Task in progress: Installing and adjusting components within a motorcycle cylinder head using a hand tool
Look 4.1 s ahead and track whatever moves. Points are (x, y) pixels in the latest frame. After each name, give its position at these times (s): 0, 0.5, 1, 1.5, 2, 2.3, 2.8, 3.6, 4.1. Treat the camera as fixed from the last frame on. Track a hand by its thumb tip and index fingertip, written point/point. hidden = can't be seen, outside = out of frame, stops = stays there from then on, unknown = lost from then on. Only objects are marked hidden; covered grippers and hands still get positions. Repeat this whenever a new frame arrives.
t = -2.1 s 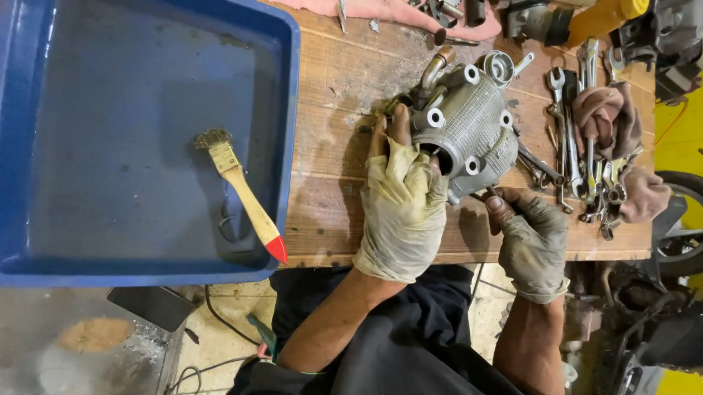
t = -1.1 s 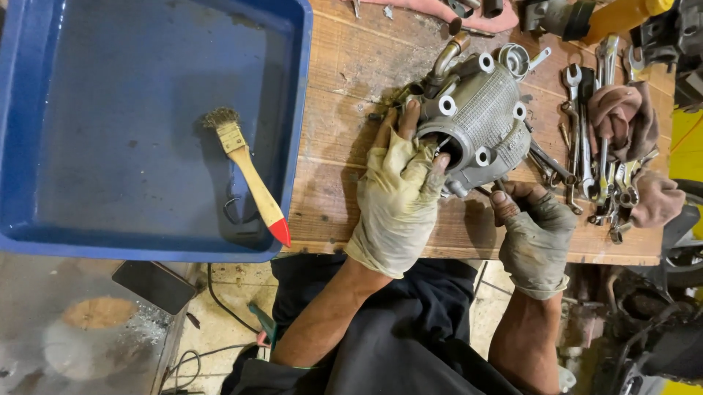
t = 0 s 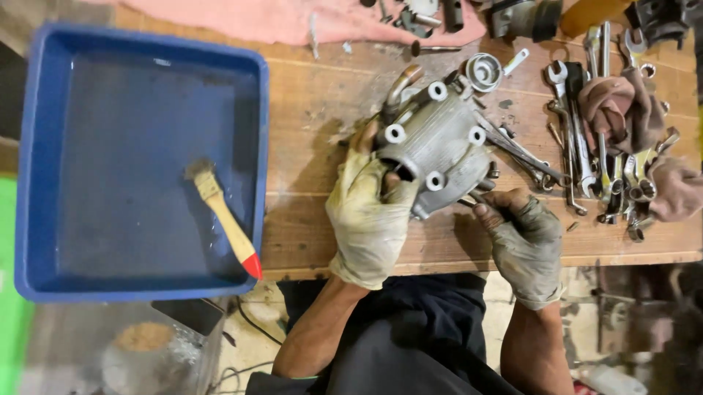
silver motorcycle cylinder head: (437, 148) (450, 135) (452, 126) (443, 133) (443, 137) (478, 116) (464, 125) (403, 143) (414, 129)
straight steel rod tool: (479, 199) (467, 203) (451, 202) (446, 206) (444, 215) (440, 218) (442, 218) (474, 192) (525, 160)
left hand: (392, 166)/(391, 153) (423, 156)/(400, 137) (429, 136)/(402, 103) (400, 156)/(417, 126) (427, 129)/(390, 107) (420, 128)/(493, 94) (443, 136)/(430, 88) (389, 167)/(351, 131) (385, 147)/(348, 114)
right hand: (480, 207)/(483, 203) (481, 213)/(456, 218) (469, 212)/(451, 220) (463, 216)/(441, 219) (459, 221)/(439, 224) (454, 224)/(433, 230) (456, 226)/(442, 229) (499, 216)/(471, 197) (537, 195)/(537, 167)

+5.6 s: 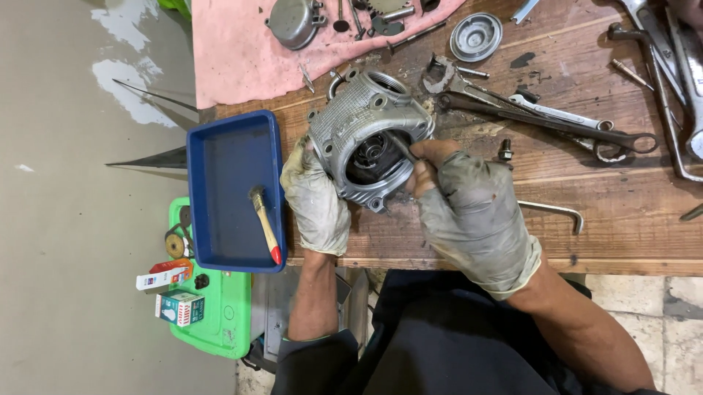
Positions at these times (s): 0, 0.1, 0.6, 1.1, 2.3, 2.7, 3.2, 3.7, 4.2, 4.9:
silver motorcycle cylinder head: (369, 137) (370, 140) (376, 143) (380, 143) (382, 147) (385, 150) (393, 155) (395, 153) (398, 155) (395, 176)
straight steel rod tool: (404, 150) (402, 156) (405, 178) (414, 198) (452, 220) (463, 244) (483, 252) (475, 238) (479, 246) (458, 237)
left hand: (307, 156)/(301, 140) (310, 158)/(306, 142) (311, 154)/(316, 141) (319, 154)/(330, 143) (333, 177)/(321, 160) (346, 176)/(336, 154) (348, 186)/(337, 158) (347, 181)/(334, 154) (354, 178)/(353, 165) (381, 226)/(367, 196)
right hand: (421, 167)/(415, 152) (422, 168)/(411, 157) (433, 199)/(413, 177) (442, 222)/(425, 201) (450, 214)/(438, 208) (449, 219)/(437, 217) (454, 231)/(444, 203) (462, 225)/(451, 208) (464, 220)/(452, 210) (493, 217)/(493, 213)

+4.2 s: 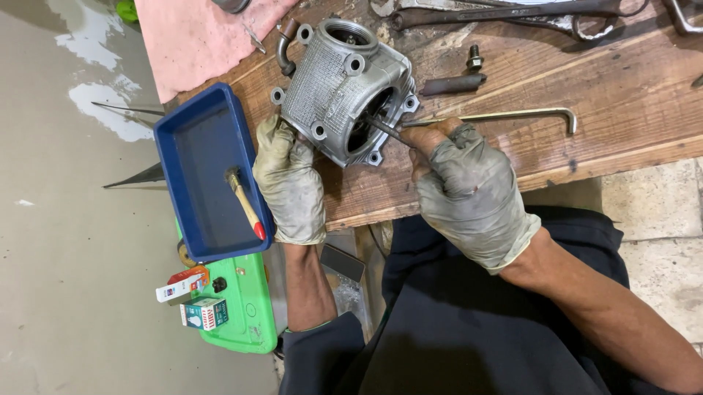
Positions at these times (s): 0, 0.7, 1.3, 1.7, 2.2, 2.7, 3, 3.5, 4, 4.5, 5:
silver motorcycle cylinder head: (345, 93) (341, 113) (341, 117) (344, 118) (347, 119) (348, 108) (342, 85) (324, 73) (313, 64) (312, 55) (309, 59)
straight steel rod tool: (390, 133) (428, 129) (450, 108) (470, 67) (522, 85) stops
left hand: (305, 130)/(299, 115) (338, 173)/(319, 144) (341, 192)/(321, 170) (323, 203)/(303, 186) (289, 117)/(259, 61) (269, 99)/(274, 80) (279, 90)/(277, 69) (327, 172)/(238, 57) (305, 115)/(240, 40) (317, 109)/(246, 52) (305, 99)/(241, 59)
right hand: (423, 145)/(404, 134) (458, 138)/(455, 131) (473, 117)/(472, 109) (521, 76)/(503, 70) (396, 164)/(396, 138) (374, 124)/(379, 105) (340, 50)/(352, 41) (298, 22)/(304, 7) (270, 14)/outside (263, 71)/(271, 69) (256, 74)/(283, 84)

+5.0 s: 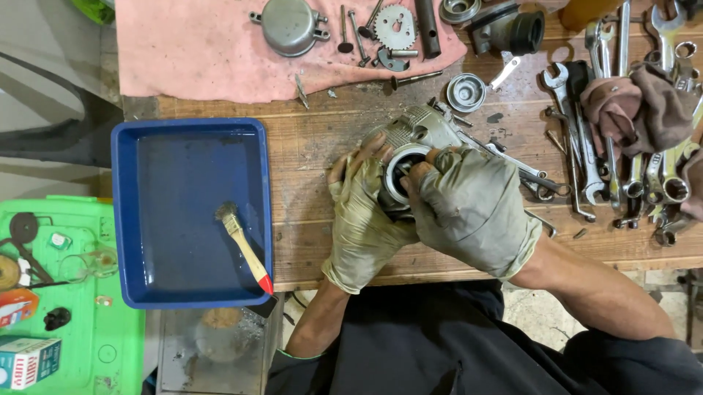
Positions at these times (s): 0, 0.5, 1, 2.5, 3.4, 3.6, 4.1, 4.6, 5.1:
silver motorcycle cylinder head: (412, 154) (420, 160) (421, 156) (425, 158) (428, 158) (426, 160) (427, 167) (424, 171) (426, 173)
left hand: (417, 191)/(390, 149) (398, 208)/(393, 151) (410, 178)/(398, 143) (427, 174)/(410, 130) (423, 181)/(416, 142) (427, 189)/(416, 141) (432, 209)/(415, 140) stops
right hand: (407, 170)/(430, 187) (423, 190)/(442, 200) (424, 198)/(441, 201) (450, 192)/(459, 181) (454, 191)/(453, 192) (448, 186)/(454, 192) (448, 192)/(455, 197) (447, 195)/(459, 209) (450, 204)/(461, 216)

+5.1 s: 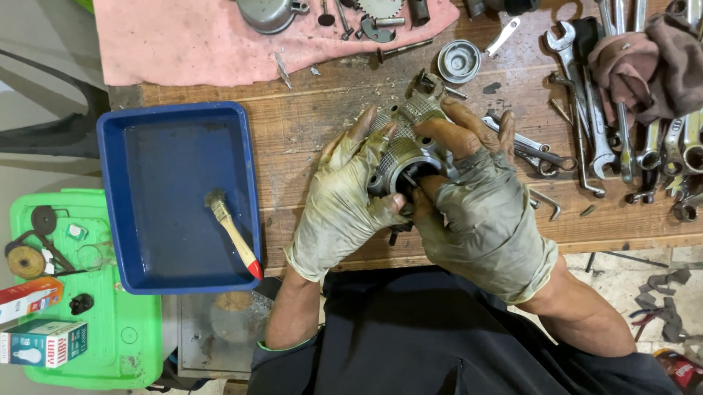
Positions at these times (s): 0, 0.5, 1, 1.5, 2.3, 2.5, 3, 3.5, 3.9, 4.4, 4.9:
left hand: (407, 194)/(390, 125) (408, 195)/(392, 129) (406, 192)/(388, 125) (402, 188)/(384, 122) (398, 187)/(381, 122) (400, 187)/(382, 123) (400, 186)/(382, 123) (393, 180)/(376, 119) (399, 185)/(382, 121) (398, 184)/(380, 119) (400, 187)/(383, 125)
right hand: (423, 189)/(434, 202) (426, 196)/(439, 212) (425, 191)/(440, 208) (418, 186)/(423, 203) (416, 180)/(404, 153) (415, 182)/(428, 198) (417, 184)/(425, 194) (413, 180)/(421, 195) (421, 178)/(426, 181) (417, 174)/(425, 181) (414, 180)/(419, 176)

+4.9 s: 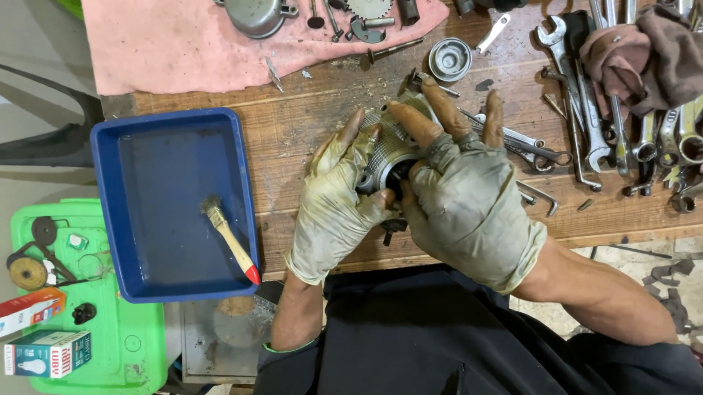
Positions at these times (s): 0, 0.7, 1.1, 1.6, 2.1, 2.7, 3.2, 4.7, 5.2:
silver motorcycle cylinder head: (391, 154) (392, 160) (397, 151) (407, 133) (409, 162) (374, 172) (373, 177) (398, 151) (409, 144)
straight steel rod tool: (525, 196) (525, 196) (525, 196) (525, 196) (525, 196) (525, 196) (525, 196) (487, 166) (512, 148)
left hand: (392, 189)/(373, 127) (397, 192)/(376, 133) (378, 165)/(364, 112) (399, 165)/(375, 131) (431, 219)/(417, 133) (383, 209)/(345, 155) (386, 245)/(347, 165) (389, 202)/(368, 127) (388, 199)/(389, 107)
right hand: (406, 182)/(412, 177) (417, 187)/(424, 189) (426, 183)/(428, 123) (419, 187)/(457, 111) (439, 236)/(448, 181) (405, 160)/(397, 141) (415, 164)/(400, 158) (527, 177)/(520, 183) (535, 184)/(593, 129)

